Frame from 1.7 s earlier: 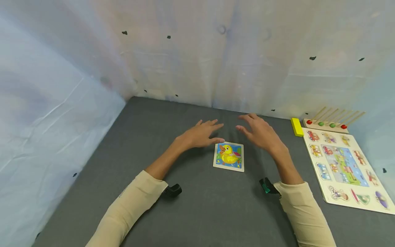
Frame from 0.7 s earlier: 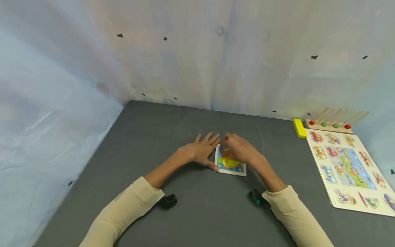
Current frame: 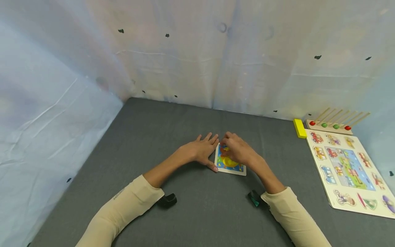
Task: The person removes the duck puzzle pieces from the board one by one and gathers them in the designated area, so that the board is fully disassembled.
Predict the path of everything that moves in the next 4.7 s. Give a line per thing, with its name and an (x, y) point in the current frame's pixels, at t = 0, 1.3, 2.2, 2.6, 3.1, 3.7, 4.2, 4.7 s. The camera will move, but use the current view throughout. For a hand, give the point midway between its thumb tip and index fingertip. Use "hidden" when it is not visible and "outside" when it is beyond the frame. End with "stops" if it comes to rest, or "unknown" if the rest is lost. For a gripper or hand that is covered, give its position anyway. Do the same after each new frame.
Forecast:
blue corner puzzle piece with orange beak: (223, 150) (226, 145) (257, 154) stops
right hand: (219, 152) (226, 144) (254, 152) (253, 154) (251, 155) (235, 150) (225, 154) (226, 153)

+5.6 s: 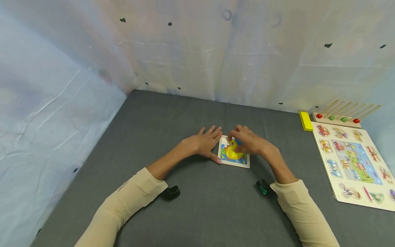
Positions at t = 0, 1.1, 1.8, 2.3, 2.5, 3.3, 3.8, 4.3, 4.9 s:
puzzle piece with yellow duck head: (233, 143) (234, 142) (233, 141) (231, 140) (236, 137) (275, 150) (274, 149) (275, 150) hidden
right hand: (229, 146) (229, 148) (230, 147) (230, 139) (236, 137) (273, 147) (273, 150) (258, 142) (237, 146)

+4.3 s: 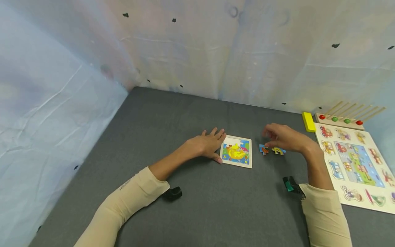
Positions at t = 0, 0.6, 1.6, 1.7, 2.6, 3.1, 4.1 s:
right hand: (261, 142) (240, 146) stops

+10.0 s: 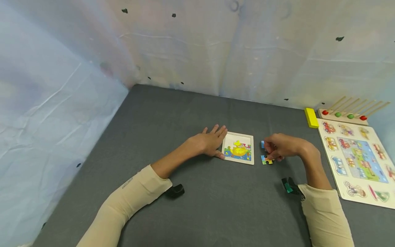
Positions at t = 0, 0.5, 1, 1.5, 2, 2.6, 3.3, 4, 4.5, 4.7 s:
yellow duck body puzzle piece: (238, 148) (238, 148) (238, 148) (238, 148) (238, 148) (237, 147) (243, 144) (284, 159) stops
right hand: (266, 158) (268, 160) (270, 164) (269, 160) (242, 145) (237, 148) (243, 142) (283, 154) (281, 152) (274, 148)

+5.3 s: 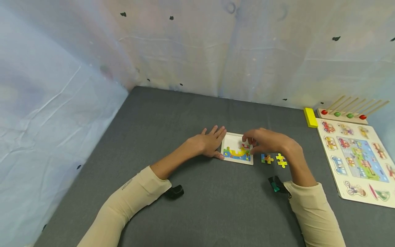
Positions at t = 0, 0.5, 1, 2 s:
puzzle piece with pink patch and duck tail: (246, 148) (246, 148) (247, 147) (299, 158)
right hand: (244, 149) (247, 152) (246, 149) (300, 155)

